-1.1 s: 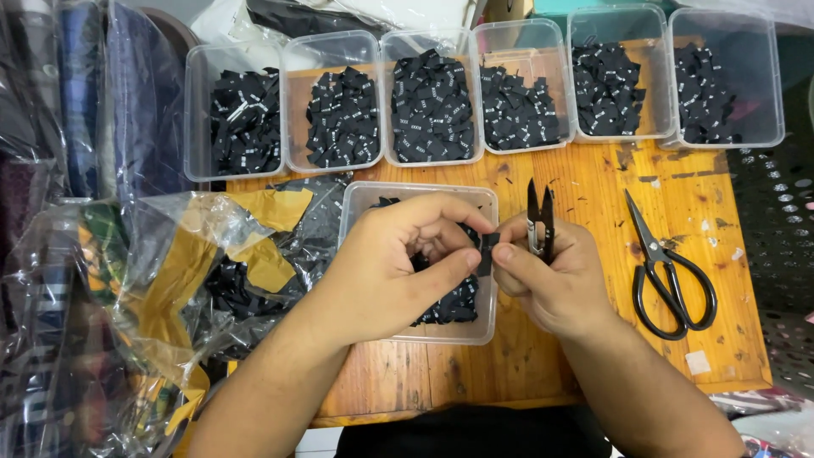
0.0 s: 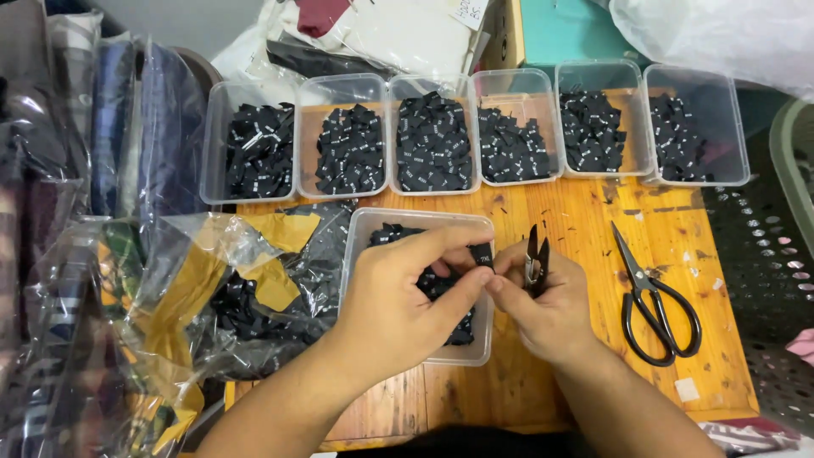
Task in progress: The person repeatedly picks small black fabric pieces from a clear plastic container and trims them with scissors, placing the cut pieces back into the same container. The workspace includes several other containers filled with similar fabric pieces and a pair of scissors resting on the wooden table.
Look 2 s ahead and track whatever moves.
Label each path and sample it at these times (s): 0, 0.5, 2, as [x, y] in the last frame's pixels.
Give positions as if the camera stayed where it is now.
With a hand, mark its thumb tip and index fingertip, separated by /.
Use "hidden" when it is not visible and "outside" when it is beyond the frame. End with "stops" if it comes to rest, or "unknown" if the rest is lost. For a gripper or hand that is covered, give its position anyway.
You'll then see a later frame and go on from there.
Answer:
small black fabric label: [482, 256] [473, 274] [494, 265]
left hand: [482, 273]/[488, 232] [478, 276]/[504, 251] [491, 267]/[500, 258]
right hand: [489, 277]/[496, 282] [494, 276]/[499, 279] [501, 274]/[503, 265]

